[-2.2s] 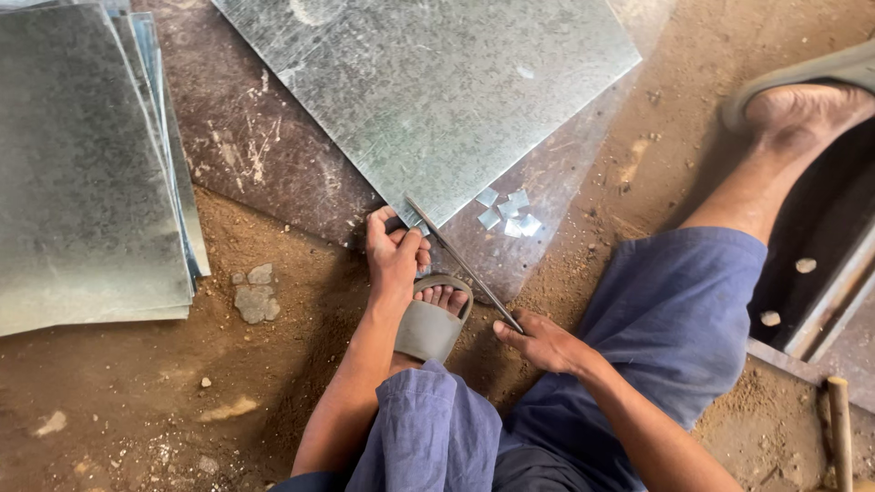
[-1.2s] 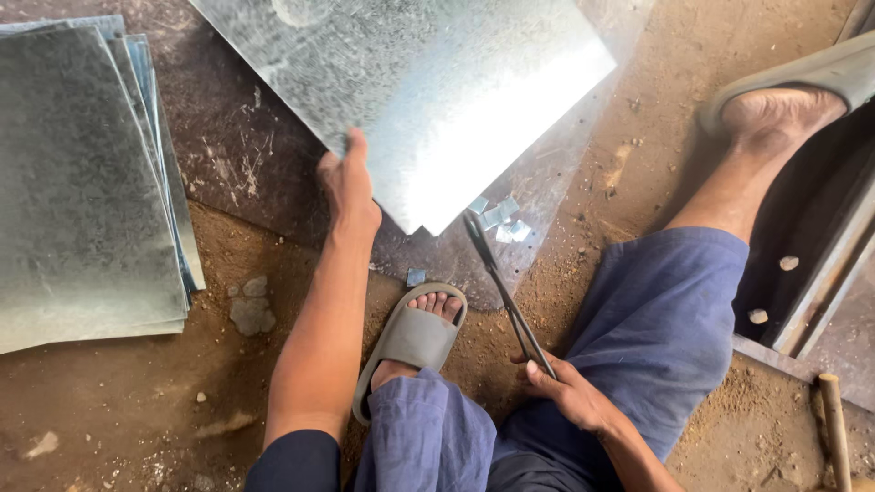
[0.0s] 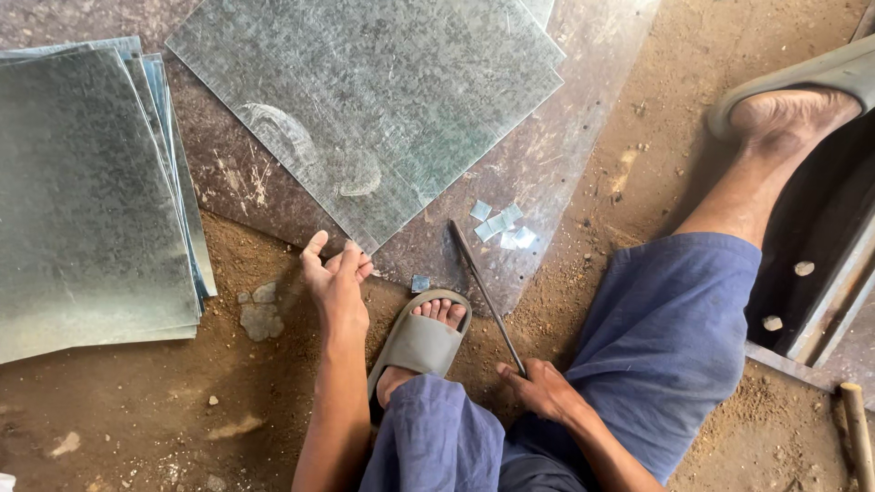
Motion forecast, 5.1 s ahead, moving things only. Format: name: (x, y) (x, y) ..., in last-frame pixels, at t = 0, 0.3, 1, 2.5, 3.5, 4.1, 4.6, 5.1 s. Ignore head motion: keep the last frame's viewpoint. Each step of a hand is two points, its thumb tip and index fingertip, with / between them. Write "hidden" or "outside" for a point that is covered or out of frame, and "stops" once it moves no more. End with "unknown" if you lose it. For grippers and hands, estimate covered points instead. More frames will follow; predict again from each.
long metal tin snips: (487, 295) (488, 296) (486, 283) (470, 271) (476, 288) (490, 291) (515, 290) (511, 271)
galvanized metal sheet: (366, 75) (365, 76) (407, 72) (410, 77) (404, 73) (309, 78) (343, 112) (346, 117)
left hand: (347, 246)/(325, 237) (381, 224)/(385, 217) (400, 220)/(400, 220) (408, 227)/(404, 226) (399, 228)/(387, 208) (381, 178)/(399, 172) (459, 200)/(468, 203) (462, 204)/(472, 207)
right hand: (499, 365)/(523, 391) (503, 366)/(515, 388) (525, 349)/(520, 348) (511, 326)/(534, 350) (517, 349)/(513, 346) (498, 351)/(489, 355) (505, 348)/(499, 343) (506, 332)/(502, 327)

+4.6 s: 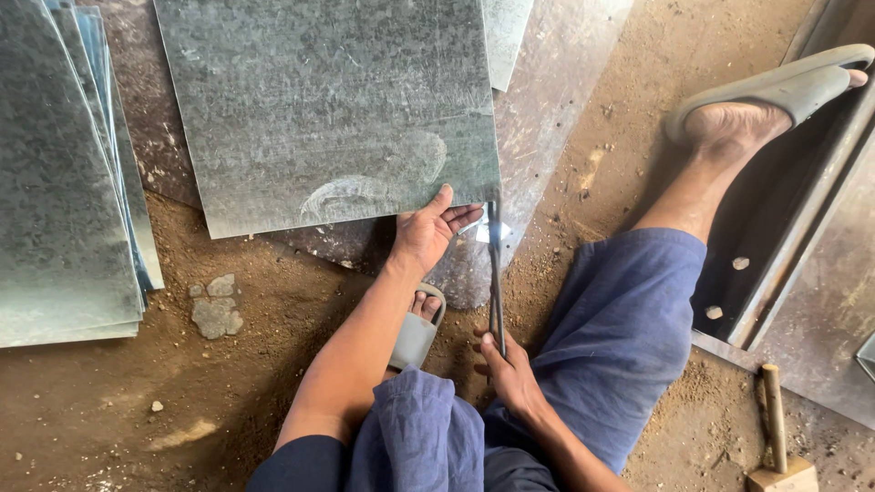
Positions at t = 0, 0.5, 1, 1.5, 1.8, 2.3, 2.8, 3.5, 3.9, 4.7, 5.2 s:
long metal tin snips: (495, 280) (492, 262) (492, 258) (499, 242) (500, 274) (511, 278) (453, 283) (444, 277) (441, 272) (436, 270) (455, 292)
galvanized metal sheet: (328, 89) (330, 95) (328, 96) (325, 93) (323, 87) (370, 46) (381, 65) (397, 80) (395, 75) (398, 82) (386, 78)
left hand: (446, 188)/(453, 192) (448, 193)/(457, 196) (446, 191)/(456, 194) (445, 191)/(455, 195) (443, 188)/(453, 191) (509, 195)/(521, 173) (347, 197)/(350, 197) (368, 211)/(369, 217) (369, 212)/(366, 212) (372, 217)/(369, 208) (338, 143)/(321, 164)
right hand: (485, 337)/(478, 332) (488, 321)/(481, 317) (483, 314)/(492, 343) (496, 298)/(523, 317) (498, 335)/(478, 334) (501, 335)/(482, 330) (482, 341)/(476, 337) (464, 313)/(464, 310) (462, 311)/(478, 329) (449, 304)/(461, 318) (476, 349)/(486, 367)

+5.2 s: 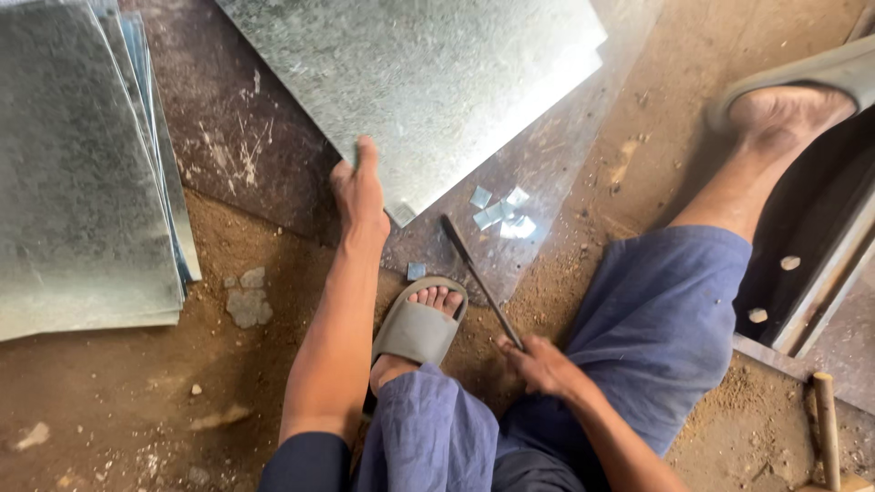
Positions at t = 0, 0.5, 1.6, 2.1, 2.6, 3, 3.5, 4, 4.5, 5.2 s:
long metal tin snips: (481, 283) (520, 288) (513, 274) (514, 265) (539, 301) (502, 294) (486, 285) (480, 276) (473, 266) (498, 287)
galvanized metal sheet: (410, 61) (360, 88) (361, 96) (359, 93) (381, 92) (389, 60) (408, 65) (419, 74) stops
left hand: (362, 130)/(346, 153) (467, 195)/(471, 188) (475, 207)/(483, 209) (474, 210)/(484, 210) (530, 179)/(548, 183) (342, 188)/(332, 175) (389, 209)/(383, 208) (415, 220)/(409, 216) (411, 219)/(407, 212) (383, 179)/(385, 187)
right hand: (502, 342)/(512, 360) (514, 342)/(497, 342) (501, 327)/(517, 358) (502, 313)/(523, 330) (530, 341)/(508, 332) (510, 344)/(501, 332) (508, 341)/(527, 368) (505, 322)/(508, 326) (500, 307)/(524, 329) (514, 344)/(501, 346)

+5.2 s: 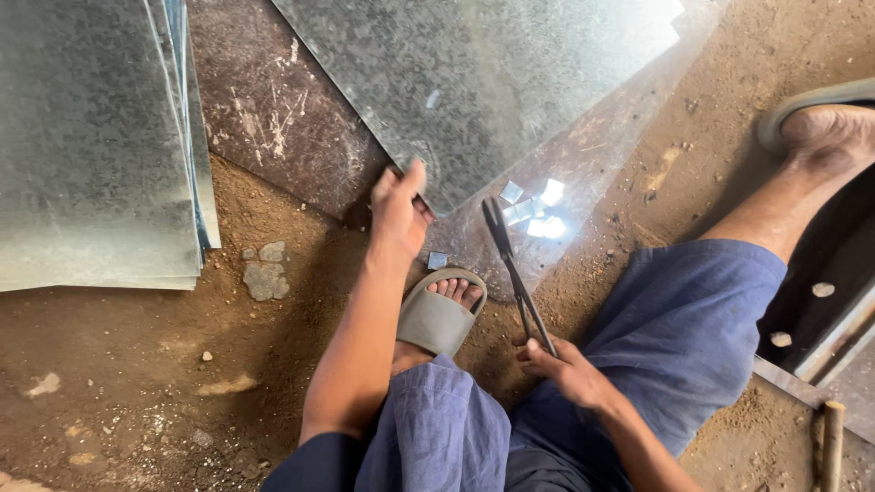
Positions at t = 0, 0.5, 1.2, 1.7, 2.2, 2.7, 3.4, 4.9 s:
long metal tin snips: (518, 284) (534, 286) (539, 276) (542, 274) (544, 270) (548, 267) (574, 284) (503, 261)
galvanized metal sheet: (468, 55) (384, 59) (392, 90) (395, 90) (395, 87) (391, 91) (369, 21) outside
galvanized metal sheet: (82, 134) (82, 134) (82, 134) (82, 134) (82, 134) (82, 134) (82, 134) outside
left hand: (416, 165)/(416, 173) (454, 173)/(468, 175) (509, 204)/(515, 204) (512, 206)/(521, 204) (512, 206)/(520, 205) (511, 208)/(517, 208) (501, 181)/(490, 193) (140, 286)/(123, 289)
right hand: (530, 343)/(516, 344) (528, 341)/(513, 337) (524, 337)/(523, 325) (527, 330)/(527, 337) (530, 326)/(534, 338) (539, 325)/(550, 331) (560, 327)/(536, 324) (516, 315)/(536, 342)

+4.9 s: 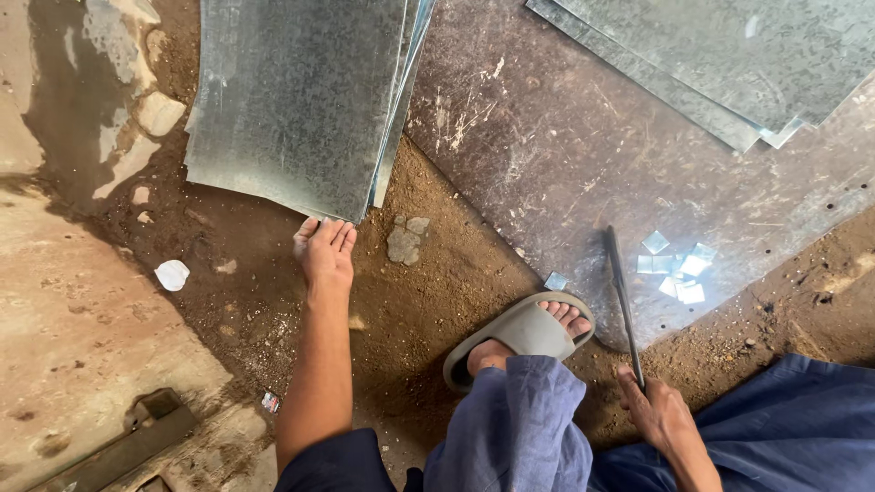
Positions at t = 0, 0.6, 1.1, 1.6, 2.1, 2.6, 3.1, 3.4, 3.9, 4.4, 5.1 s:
long metal tin snips: (625, 310) (621, 314) (616, 316) (615, 323) (605, 302) (604, 293) (607, 289) (601, 288) (608, 323) (650, 335) (646, 330)
galvanized metal sheet: (294, 89) (285, 63) (457, 3) (701, 74) (701, 98) (705, 97) (706, 95) (710, 100) (689, 105) (615, 98) (613, 112)
left hand: (328, 220)/(316, 219) (271, 164)/(286, 166) (452, 158)/(435, 121) (581, 189)/(584, 191) (579, 211)/(577, 217) (580, 212)/(575, 214) (582, 213)/(574, 208) (580, 214)/(575, 204) (584, 146)/(565, 174) (624, 225)/(632, 226) (640, 243)/(650, 251)
right hand: (623, 367)/(633, 404) (614, 380)/(630, 405) (614, 384)/(623, 409) (612, 390)/(609, 382) (613, 356)/(605, 359) (610, 351)/(608, 373) (615, 340)/(607, 352) (597, 336)/(603, 365) (600, 390)/(604, 413) (615, 388)/(596, 378) (612, 383)/(599, 370)

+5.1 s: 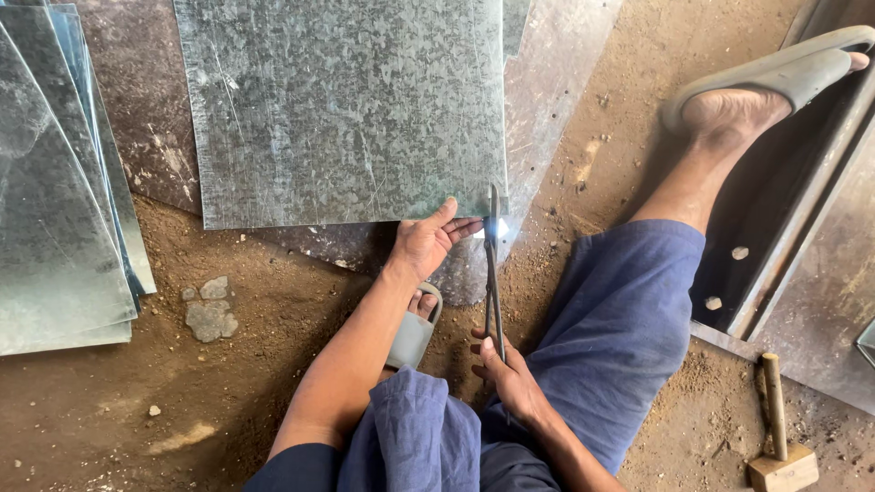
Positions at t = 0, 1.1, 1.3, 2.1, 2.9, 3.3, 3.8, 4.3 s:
long metal tin snips: (492, 277) (493, 261) (494, 274) (496, 293) (496, 294) (485, 303) (520, 287) (469, 287)
galvanized metal sheet: (344, 89) (338, 88) (339, 87) (336, 88) (336, 84) (337, 86) (351, 86) (383, 46)
left hand: (451, 203)/(462, 207) (447, 207)/(459, 209) (446, 205)/(459, 209) (444, 204)/(455, 210) (444, 206)/(456, 217) (443, 208)/(453, 220) (466, 168)/(483, 186) (322, 187)/(309, 168)
right hand: (488, 341)/(473, 333) (482, 318)/(502, 335) (491, 336)/(481, 328) (491, 360)/(493, 342) (493, 352)/(476, 348) (490, 350)/(471, 348) (507, 338)/(486, 329) (482, 343)/(475, 333)

